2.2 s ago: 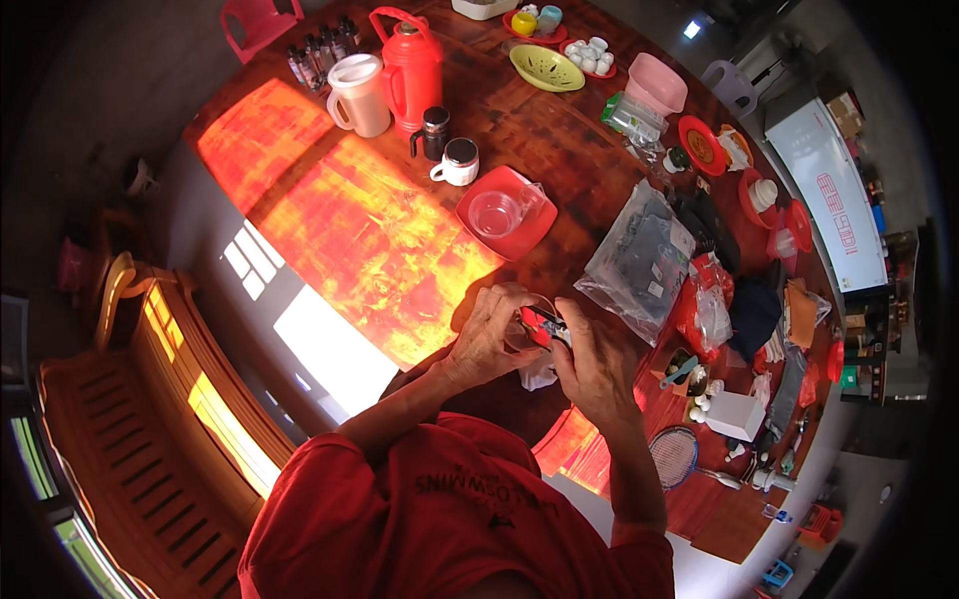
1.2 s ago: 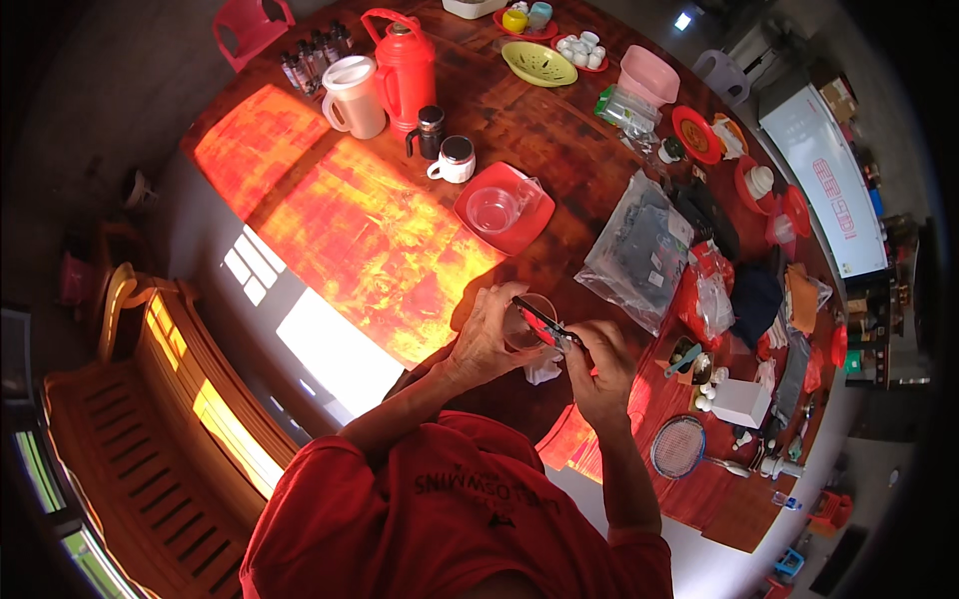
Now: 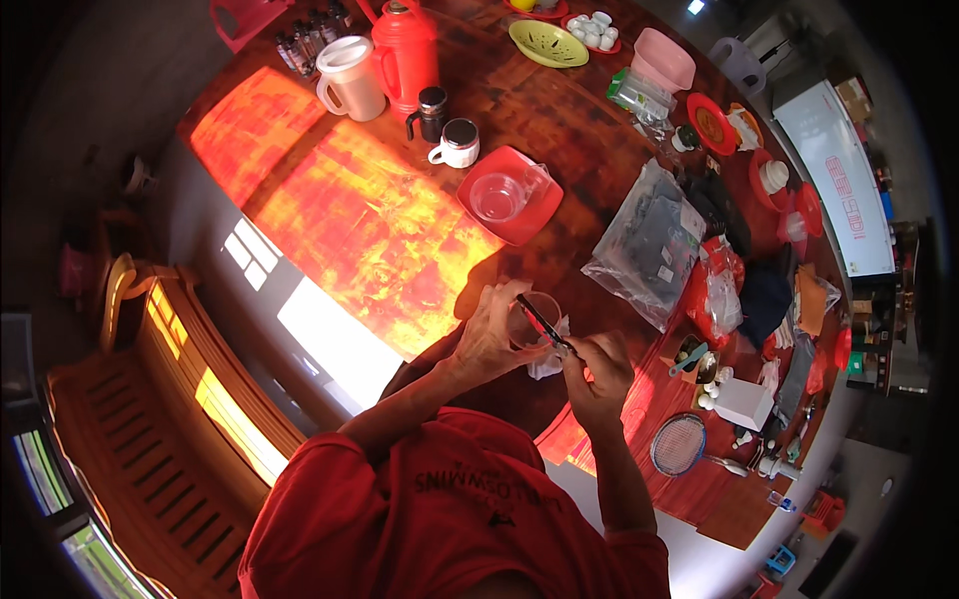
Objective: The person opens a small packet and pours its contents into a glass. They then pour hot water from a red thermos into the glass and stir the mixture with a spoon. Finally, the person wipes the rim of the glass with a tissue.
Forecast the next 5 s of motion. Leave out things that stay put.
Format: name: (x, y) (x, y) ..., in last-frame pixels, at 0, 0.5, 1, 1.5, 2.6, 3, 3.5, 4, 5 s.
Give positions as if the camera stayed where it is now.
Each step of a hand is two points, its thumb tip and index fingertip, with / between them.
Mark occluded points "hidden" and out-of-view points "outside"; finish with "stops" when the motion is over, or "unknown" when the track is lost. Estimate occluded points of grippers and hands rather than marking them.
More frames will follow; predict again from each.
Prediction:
clear drinking glass: (532, 320) (531, 319) (522, 321) (510, 321) (522, 315) (525, 315) (523, 323) stops
left hand: (547, 346)/(528, 283) (543, 343)/(525, 282) (536, 344)/(519, 282) (527, 342)/(502, 285) (533, 338)/(512, 284) (537, 339)/(514, 285) (534, 343)/(516, 293) (537, 344)/(513, 288) (541, 349)/(517, 295)

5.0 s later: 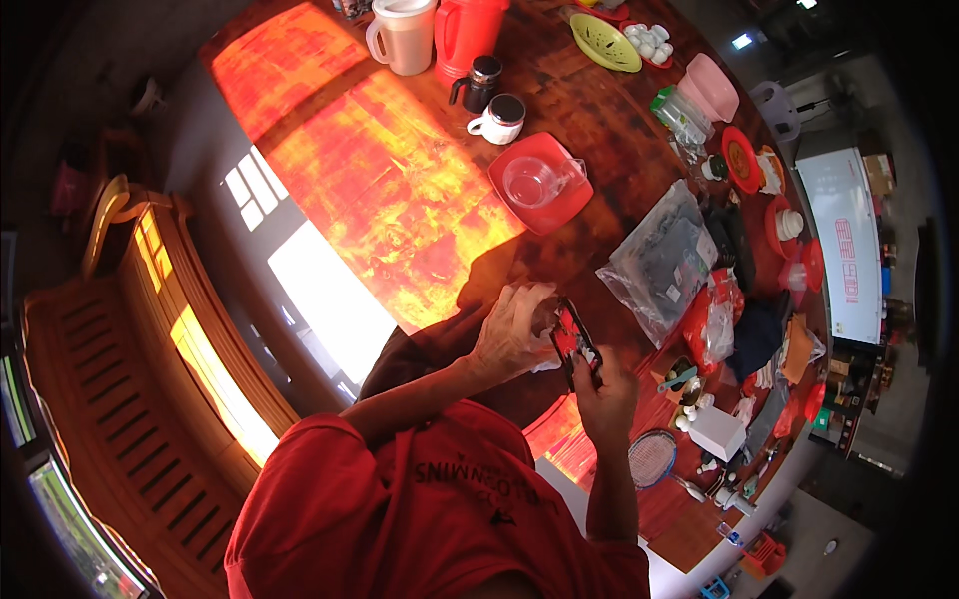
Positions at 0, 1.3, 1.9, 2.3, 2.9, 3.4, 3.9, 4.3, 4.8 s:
small red and black packet: (572, 337) (569, 338) (576, 336) (567, 338) (571, 334) (565, 333) (541, 304) (471, 247) (306, 173)
clear drinking glass: (550, 319) (550, 321) (549, 321) (551, 324) (541, 320) (535, 320) (506, 290) (429, 238) (300, 202)
left hand: (561, 346)/(552, 288) (553, 349)/(548, 289) (557, 349)/(550, 293) (558, 351)/(550, 294) (550, 343)/(541, 288) (547, 346)/(536, 286) (521, 314)/(504, 257) (446, 270)/(423, 197) (319, 233)/(294, 159)
right hand: (577, 357)/(588, 356) (584, 370)/(591, 363) (586, 368)/(592, 368) (583, 367)/(588, 357) (584, 368)/(591, 346) (585, 354)/(597, 335) (561, 337)/(571, 325) (507, 278)/(509, 256) (358, 160)/(330, 138)

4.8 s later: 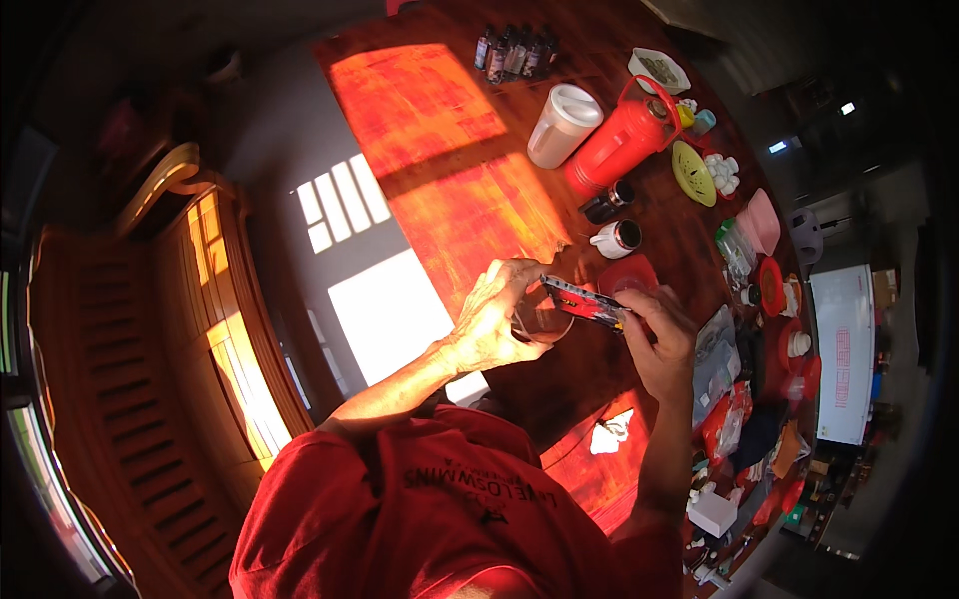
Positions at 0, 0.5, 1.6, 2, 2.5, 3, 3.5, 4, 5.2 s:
small red and black packet: (583, 302) (591, 335) (474, 193) (435, 173) (488, 180) (541, 199) (554, 210) (544, 221) (545, 224)
clear drinking glass: (541, 311) (557, 350) (427, 177) (389, 155) (433, 147) (510, 166) (547, 176) (551, 181) (541, 191)
left hand: (547, 341)/(549, 272) (563, 361)/(555, 294) (460, 229)/(438, 159) (422, 207)/(407, 146) (464, 199)/(450, 141) (521, 216)/(505, 160) (543, 225)/(543, 179) (534, 226)/(550, 191) (532, 230)/(541, 195)
right hand: (631, 312)/(630, 295) (637, 332)/(636, 319) (508, 216)/(506, 196) (459, 191)/(458, 175) (516, 190)/(515, 179) (565, 217)/(567, 206) (576, 233)/(579, 225) (553, 244)/(557, 235) (549, 236)/(551, 231)

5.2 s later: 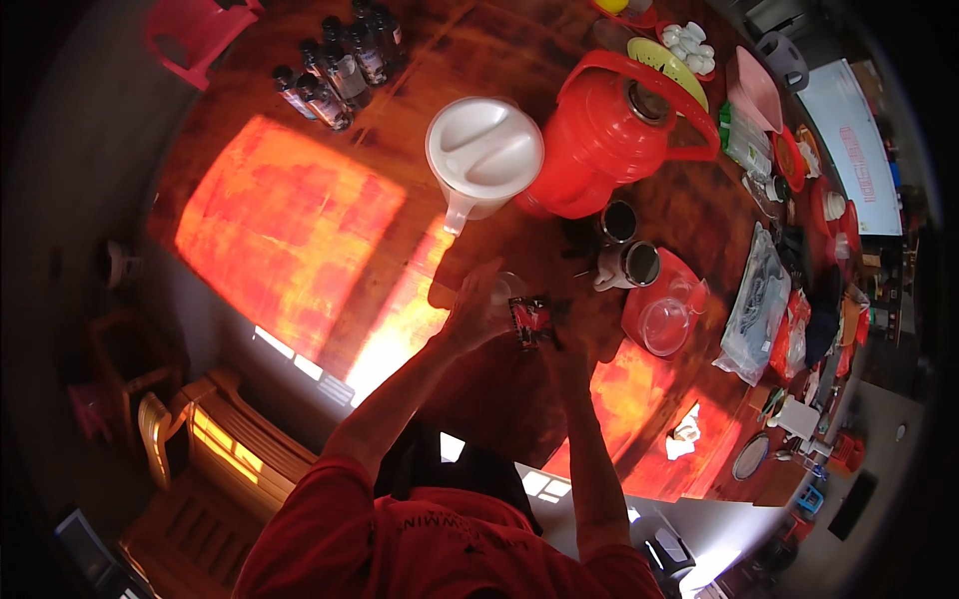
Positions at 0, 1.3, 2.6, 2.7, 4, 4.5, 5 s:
small red and black packet: (530, 319) (187, 395) (78, 305) (77, 301) (122, 279) (134, 278) (115, 276)
left hand: (517, 320)/(504, 267) (193, 417)/(203, 412) (73, 311)/(77, 313) (73, 307)/(76, 309) (120, 285)/(125, 288) (134, 282)/(134, 284) (115, 280)/(116, 283)
right hand: (544, 334)/(543, 324) (189, 397)/(196, 398) (78, 293)/(80, 293) (77, 290)/(79, 289) (107, 259)/(111, 262) (124, 252)/(128, 254) (123, 256)/(127, 258)

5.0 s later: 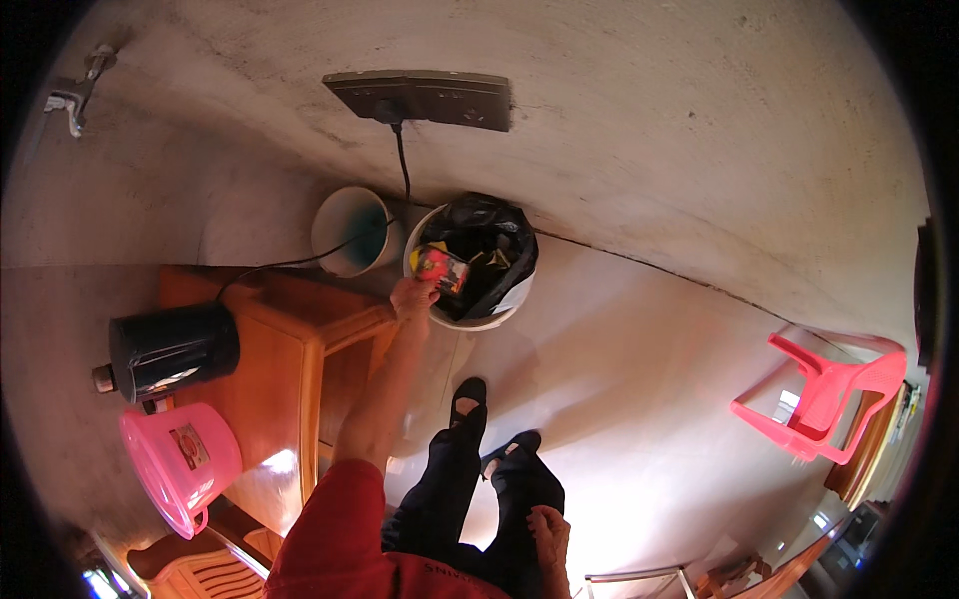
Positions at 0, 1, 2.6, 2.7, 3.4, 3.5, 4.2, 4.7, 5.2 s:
left hand: (433, 281)/(426, 276) (455, 384)/(458, 366) outside outside outside outside outside outside outside
right hand: (537, 513)/(533, 510) (534, 550)/(530, 545) outside outside outside outside outside outside outside

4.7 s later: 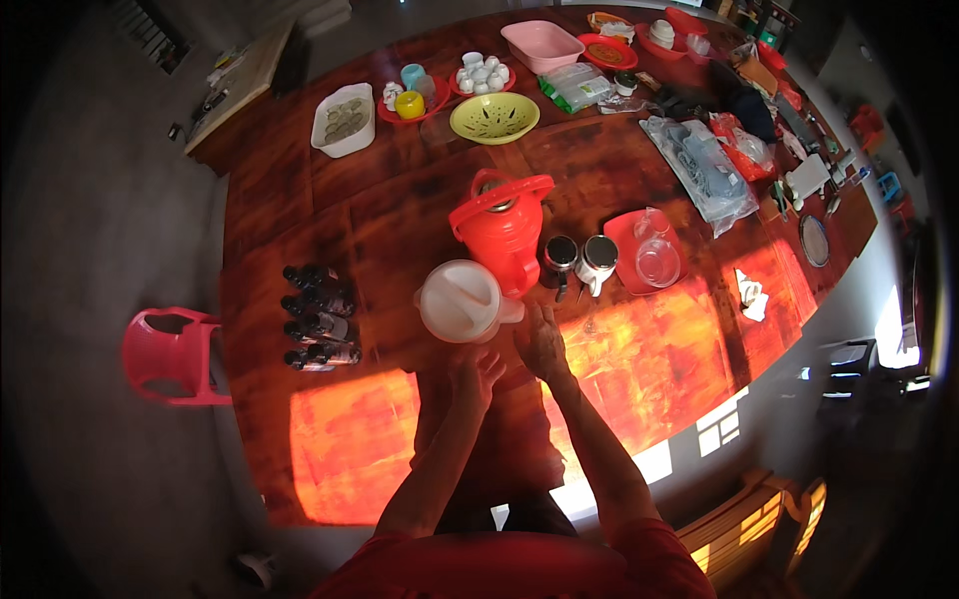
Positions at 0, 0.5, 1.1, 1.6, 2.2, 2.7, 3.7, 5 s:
white lidded plastic pitcher: (462, 302) (445, 311) (401, 318) (402, 317) (397, 323) stops
red thermos: (501, 234) (501, 234) (501, 234) (499, 240) (507, 237) (504, 237) (497, 278) (571, 481)
cork thermos stopper: (499, 199) (499, 199) (499, 199) (499, 199) (499, 199) (501, 198) (493, 240) (507, 464)
left hand: (477, 343)/(471, 337) (428, 327)/(413, 308) (380, 328)/(372, 303) (379, 330)/(368, 305) (374, 334)/(363, 303) (370, 335)/(355, 307) (598, 451)/(610, 382) (503, 469)/(501, 439)
right hand: (520, 333)/(528, 300) (475, 350)/(481, 343) (437, 349)/(456, 327) (534, 218)/(545, 175) (548, 268)/(577, 236) (512, 272)/(516, 259) (543, 330)/(543, 318) (576, 524)/(583, 522)

